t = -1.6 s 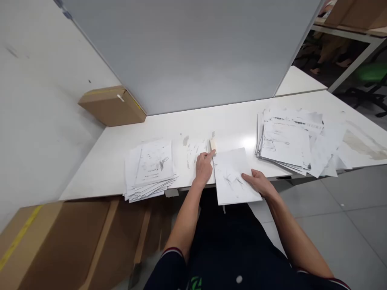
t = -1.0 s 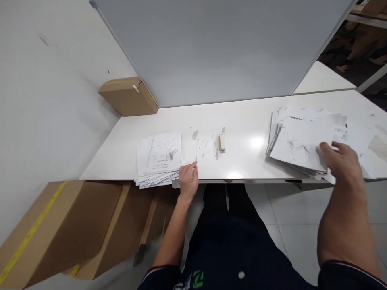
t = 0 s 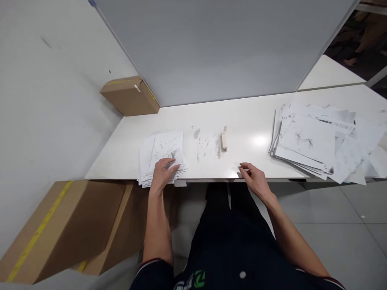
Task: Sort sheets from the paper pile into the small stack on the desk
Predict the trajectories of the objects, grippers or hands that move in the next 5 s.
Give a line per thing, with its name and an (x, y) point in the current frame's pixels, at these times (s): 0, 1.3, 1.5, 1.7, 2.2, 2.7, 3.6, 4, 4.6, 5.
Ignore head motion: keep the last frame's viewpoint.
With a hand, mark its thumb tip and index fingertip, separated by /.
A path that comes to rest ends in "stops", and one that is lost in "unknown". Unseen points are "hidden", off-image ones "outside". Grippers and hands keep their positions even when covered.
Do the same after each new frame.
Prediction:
smudged sheets with sparse text: (167, 151) (167, 150) (167, 149) (187, 157) (219, 172) (225, 159) (233, 167) (235, 164) (245, 172) (244, 171)
left hand: (178, 164)/(175, 161) (175, 166)/(177, 163) (174, 165)/(176, 162) (195, 176)/(198, 171) (201, 177)/(195, 170) (204, 160)/(206, 160) (219, 169)/(219, 164) (215, 158)/(215, 157) (217, 154)/(220, 144) (216, 156)/(224, 146)
right hand: (241, 169)/(239, 165) (242, 170)/(239, 168) (241, 170)/(239, 168) (234, 170)/(228, 172) (231, 179)/(227, 177) (237, 163)/(233, 157) (269, 169)/(258, 172) (255, 175)/(256, 180) (254, 174)/(250, 175) (253, 173)/(250, 174)

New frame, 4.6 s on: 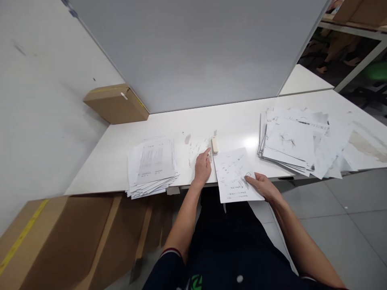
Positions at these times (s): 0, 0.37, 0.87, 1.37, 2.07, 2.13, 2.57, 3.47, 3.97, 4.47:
smudged sheets with sparse text: (236, 175) (235, 174) (253, 162) (287, 142) stops
sheets with a faint printed table: (155, 161) (155, 161) (155, 161) (155, 161) (155, 161) (155, 161) (155, 161) (154, 161) (206, 183) (212, 169)
left hand: (208, 159)/(211, 149) (207, 161)/(215, 150) (208, 163)/(213, 152) (171, 178)/(166, 170) (168, 176)/(165, 171) (168, 176)/(165, 171) (165, 175)/(165, 172) (163, 176)/(167, 173) (214, 204)/(219, 203) (195, 175)/(187, 164)
right hand: (245, 177)/(241, 177) (244, 176)/(241, 176) (262, 165)/(260, 165) (313, 149)/(324, 140) (237, 176)/(235, 173) (237, 176)/(235, 173) (237, 175)/(235, 174) (236, 175)/(234, 175) (218, 181)/(216, 182) (230, 176)/(227, 176)

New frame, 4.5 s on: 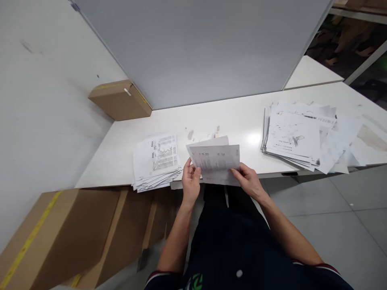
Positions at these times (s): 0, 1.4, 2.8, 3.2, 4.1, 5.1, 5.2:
sheets with a faint printed table: (215, 161) (226, 160) (237, 168) (236, 168) (277, 142) (281, 142) (281, 142)
sheet with a dense table and bold heading: (160, 155) (160, 155) (160, 155) (160, 155) (160, 155) (191, 165) (195, 170)
left hand: (198, 169)/(191, 158) (215, 165)/(213, 158) (212, 156)/(216, 145) (212, 157)/(218, 147) (177, 169)/(172, 164) (198, 188)/(201, 186) (206, 192)/(208, 192)
right hand: (233, 170)/(230, 170) (256, 159)/(246, 162) (246, 169)/(243, 169) (244, 168)/(241, 167) (288, 145)/(288, 145) (211, 170)/(205, 177) (210, 170)/(205, 177)

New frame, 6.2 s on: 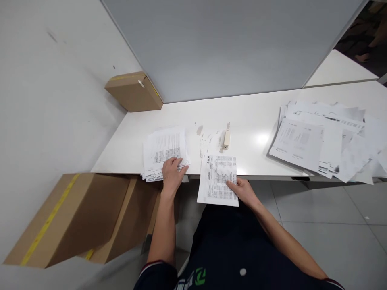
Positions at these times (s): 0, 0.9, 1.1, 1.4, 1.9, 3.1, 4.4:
sheet with dark printed columns: (166, 147) (166, 147) (166, 147) (166, 147) (167, 147) (220, 173) (231, 162)
left hand: (185, 165)/(182, 160) (183, 164)/(181, 158) (184, 164)/(181, 158) (184, 163)/(181, 159) (177, 162)/(179, 161) (206, 175)/(205, 173) (218, 164)/(216, 157)
right hand: (227, 182)/(225, 184) (226, 182)/(223, 183) (226, 183)/(223, 183) (226, 183)/(223, 183) (227, 182)/(223, 181) (234, 182)/(229, 178) (266, 165)/(254, 167)

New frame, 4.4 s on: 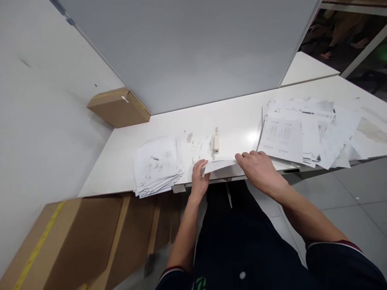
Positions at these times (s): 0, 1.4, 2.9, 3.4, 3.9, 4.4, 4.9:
sheet with dark printed columns: (223, 166) (234, 172) (285, 133) stops
white sheet with a dark smudge: (157, 162) (157, 162) (203, 170) (218, 176) (217, 178) hidden hidden
sheet with dense text and bold title: hidden hidden (156, 160) (156, 160) (168, 159) (218, 180) (215, 168)
left hand: (210, 169)/(208, 162) (210, 159)/(215, 148) (214, 196)/(216, 193) (174, 175)/(170, 168) (178, 176)/(179, 172) (228, 202)/(232, 197) (198, 174)/(198, 170)
right hand: (254, 164)/(244, 168) (243, 172)/(238, 169) (214, 175)/(210, 177) (228, 179)/(223, 177) (228, 179)/(223, 176) (228, 179)/(225, 176) (232, 176)/(226, 170)

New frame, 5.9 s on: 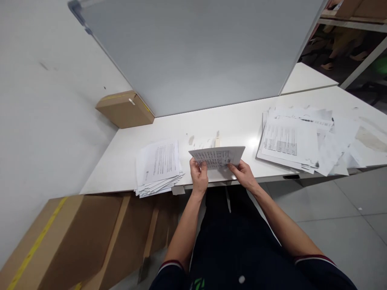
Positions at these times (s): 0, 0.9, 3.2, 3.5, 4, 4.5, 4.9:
sheet with dense text and bold title: (217, 158) (224, 168) (284, 138) stops
sheet with a block of printed lines: (161, 161) (161, 161) (161, 161) (161, 161) (161, 161) (162, 158) (201, 160)
left hand: (205, 162)/(202, 158) (208, 171)/(211, 167) (178, 178)/(173, 172) (175, 177)/(170, 170) (176, 173)/(171, 168) (162, 172)/(161, 166) (201, 187)/(204, 183)
right hand: (230, 165)/(226, 159) (237, 170)/(233, 170) unknown

